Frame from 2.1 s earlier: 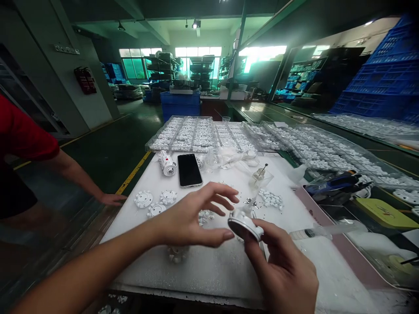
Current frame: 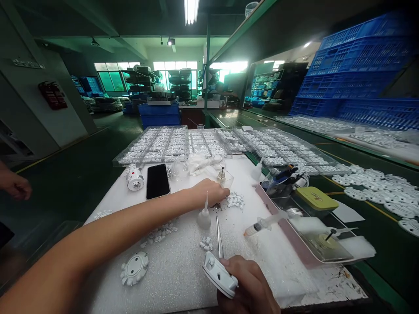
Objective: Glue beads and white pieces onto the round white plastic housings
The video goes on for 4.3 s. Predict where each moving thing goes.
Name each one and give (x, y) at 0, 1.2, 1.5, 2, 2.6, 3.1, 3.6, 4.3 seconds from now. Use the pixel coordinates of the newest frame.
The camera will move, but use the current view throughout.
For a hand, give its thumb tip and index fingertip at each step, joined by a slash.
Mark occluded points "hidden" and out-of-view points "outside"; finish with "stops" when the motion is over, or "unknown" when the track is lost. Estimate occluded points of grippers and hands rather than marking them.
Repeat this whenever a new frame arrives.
round white plastic housing with dark rim: (220, 275) (221, 257) (214, 249) (201, 252) (203, 250) (205, 250) (202, 245) (187, 242)
left hand: (224, 199)/(222, 197) (178, 254)/(185, 249) (179, 250)/(183, 256) (186, 250)/(196, 250) (198, 243)/(206, 243) (195, 255)/(210, 244) (191, 245)/(209, 237) (184, 249)/(197, 241)
right hand: (228, 273)/(222, 265) (223, 262)/(222, 254) (218, 254)/(215, 247) (208, 253)/(201, 241) (207, 250)/(203, 242) (209, 251)/(206, 242) (207, 247)/(204, 238) (202, 250)/(193, 238)

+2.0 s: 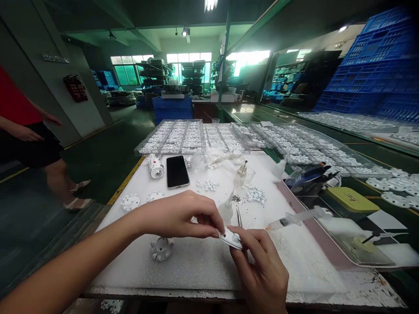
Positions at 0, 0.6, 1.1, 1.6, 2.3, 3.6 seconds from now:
round white plastic housing with dark rim: (230, 239) (231, 237) (234, 238) (231, 233) (214, 229) (207, 237)
left hand: (218, 235)/(227, 236) (229, 230)/(236, 232) (226, 241)/(241, 232) (220, 232)/(239, 226) (211, 235)/(226, 229) (210, 234)/(212, 227)
right hand: (235, 241)/(228, 229) (234, 238)/(230, 230) (236, 239)/(233, 231) (235, 235)/(231, 227) (229, 238)/(222, 225) (239, 217)/(245, 204)

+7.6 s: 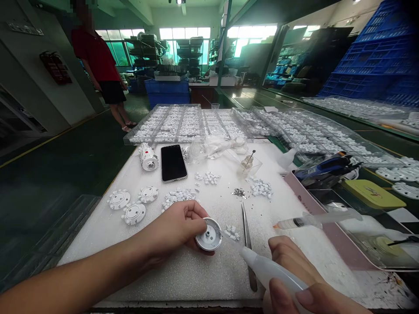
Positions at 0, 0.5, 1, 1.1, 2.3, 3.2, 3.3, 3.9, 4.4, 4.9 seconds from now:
round white plastic housing with dark rim: (209, 234) (209, 234) (209, 233) (208, 234) (208, 234) (208, 232) (208, 232) (206, 228) (206, 226) (204, 214)
translucent squeeze glue bottle: hidden hidden hidden (244, 199) (223, 202) stops
thin metal applicator rod: (251, 156) (251, 156) (251, 156) (251, 156) (273, 151) (223, 236) (223, 235) (263, 147) (252, 155) (251, 157)
left hand: (209, 229)/(209, 221) (209, 228)/(209, 222) (206, 229)/(209, 222) (207, 230)/(209, 222) (207, 231)/(206, 224) (206, 227)/(204, 221) (205, 227)/(204, 220) (203, 224)/(202, 219) (205, 222)/(202, 216) (198, 208)/(196, 202)

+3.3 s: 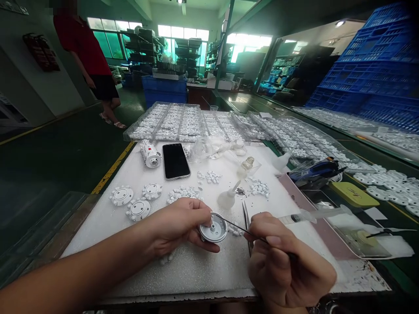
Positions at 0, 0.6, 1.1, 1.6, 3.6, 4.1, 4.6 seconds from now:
round white plastic housing with dark rim: (213, 228) (211, 224) (213, 222) (211, 211) (201, 231) (196, 225) (196, 225)
thin metal applicator rod: (238, 228) (272, 149) (254, 157) stops
left hand: (214, 222)/(213, 216) (211, 220)/(212, 215) (215, 217)/(212, 212) (210, 204)/(207, 199) (220, 233)/(212, 223) (220, 238)/(203, 211) outside
right hand: (279, 251)/(268, 244) (306, 143)/(299, 142) (259, 152)/(255, 151) (261, 198)/(263, 186) outside outside outside

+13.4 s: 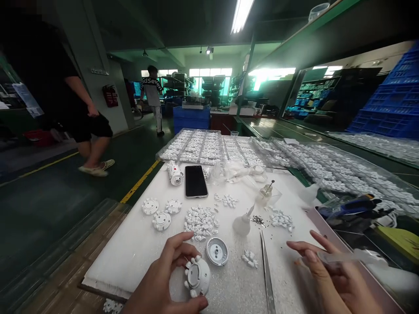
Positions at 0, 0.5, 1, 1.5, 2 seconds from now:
round white housing with knobbed edge: (197, 277) (214, 287) (207, 267) stops
clear syringe with orange needle: (337, 257) (316, 256) (293, 254) (266, 253) (266, 252)
left hand: (197, 296)/(191, 238) outside/(213, 245) (208, 281)/(199, 238) (208, 278)/(202, 239) (207, 276)/(201, 239)

